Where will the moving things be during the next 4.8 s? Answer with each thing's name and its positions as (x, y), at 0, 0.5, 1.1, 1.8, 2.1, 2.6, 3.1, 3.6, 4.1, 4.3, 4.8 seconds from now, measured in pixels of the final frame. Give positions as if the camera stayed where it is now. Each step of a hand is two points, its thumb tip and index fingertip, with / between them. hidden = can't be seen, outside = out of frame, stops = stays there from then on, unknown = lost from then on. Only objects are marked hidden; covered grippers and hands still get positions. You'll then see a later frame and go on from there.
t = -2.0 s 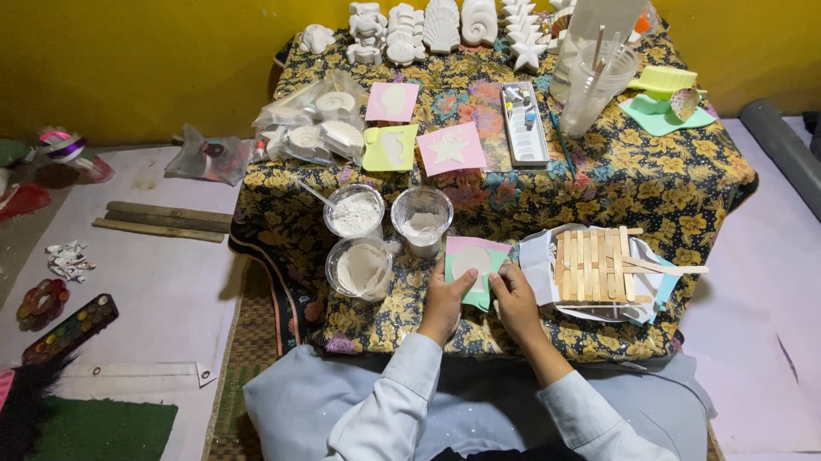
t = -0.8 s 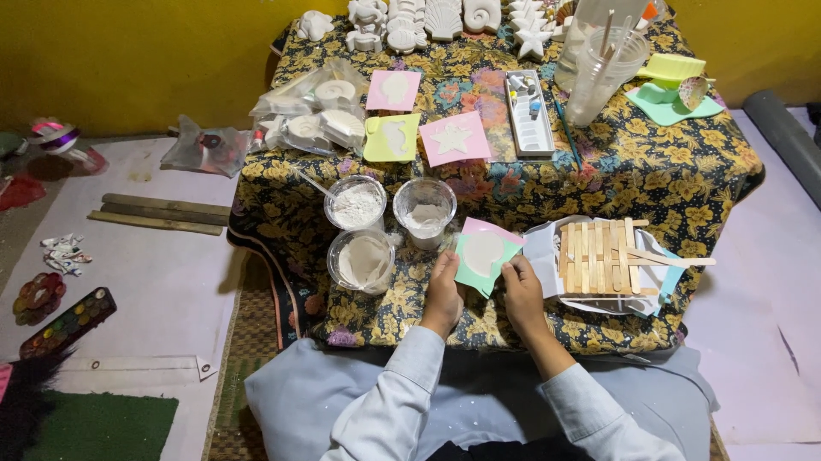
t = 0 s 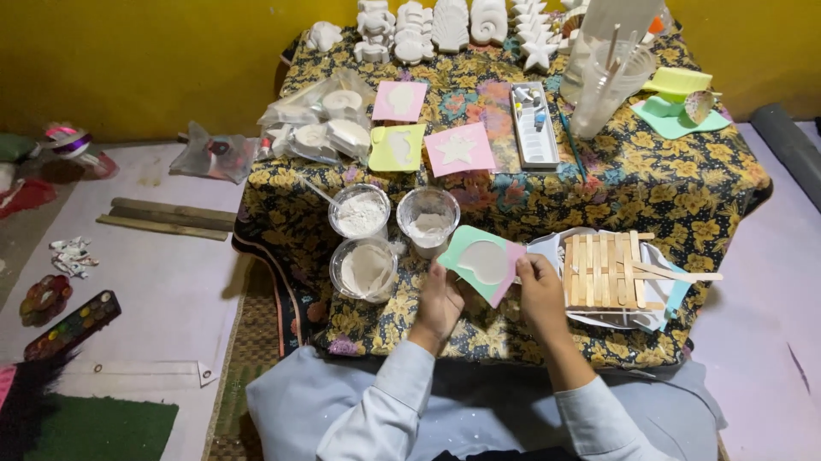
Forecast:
green and pink silicone mold with plaster cast: (484, 262) (468, 263) (472, 263) (492, 247) (492, 249) (493, 282) (492, 284) stops
left hand: (435, 262)/(445, 241) (484, 266)/(454, 252) (485, 265)/(455, 249) (472, 261)/(474, 274) (467, 261)/(470, 275) (474, 265)/(473, 279) (466, 262)/(470, 277) (459, 261)/(464, 277) stops
right hand: (522, 259)/(510, 265) (500, 263)/(494, 270) (506, 264)/(498, 269) (517, 261)/(513, 270) (518, 265)/(513, 277) (519, 259)/(512, 266) (515, 258)/(513, 267) (520, 260)/(517, 270) stops

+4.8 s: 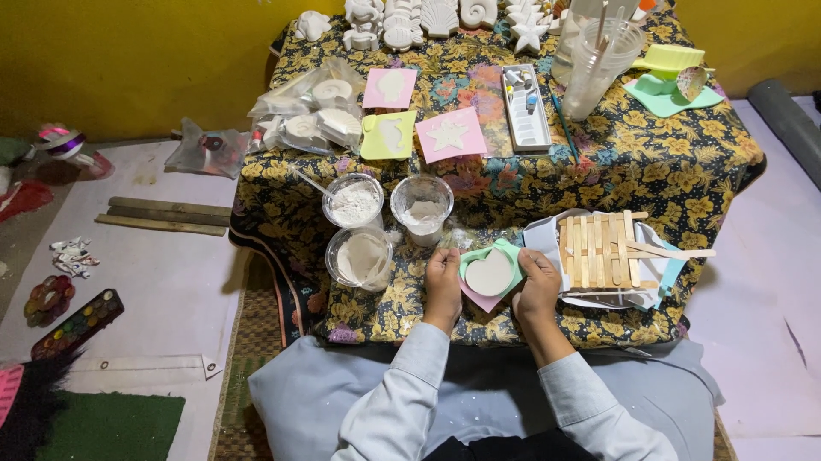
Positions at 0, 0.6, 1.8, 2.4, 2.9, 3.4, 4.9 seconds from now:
green and pink silicone mold with plaster cast: (489, 274) (483, 267) (484, 254) (482, 246) (478, 269) (480, 269) (480, 261)
left hand: (455, 248)/(463, 259) (430, 245)/(450, 259) (450, 254)/(455, 264) (453, 246)/(460, 247) stops
right hand: (524, 248)/(519, 257) (516, 245)/(509, 253) (520, 249)/(505, 243) (525, 247)/(518, 239) (505, 253)/(499, 258) stops

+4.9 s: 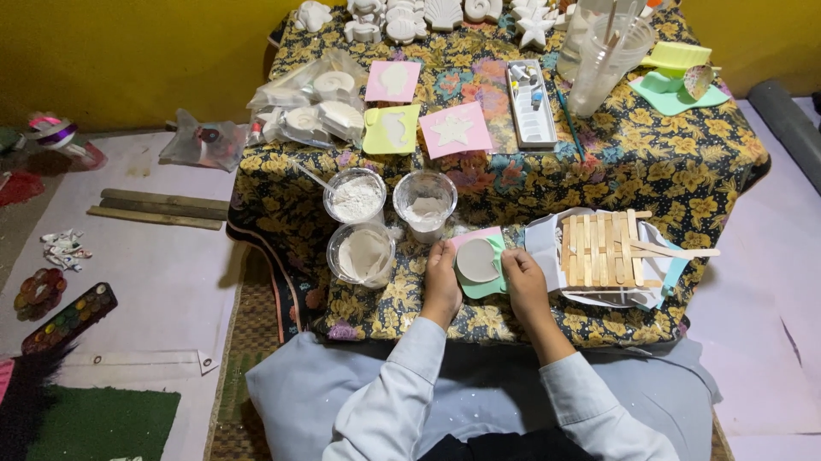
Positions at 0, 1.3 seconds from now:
green and pink silicone mold with plaster cast: (478, 261) (487, 239)

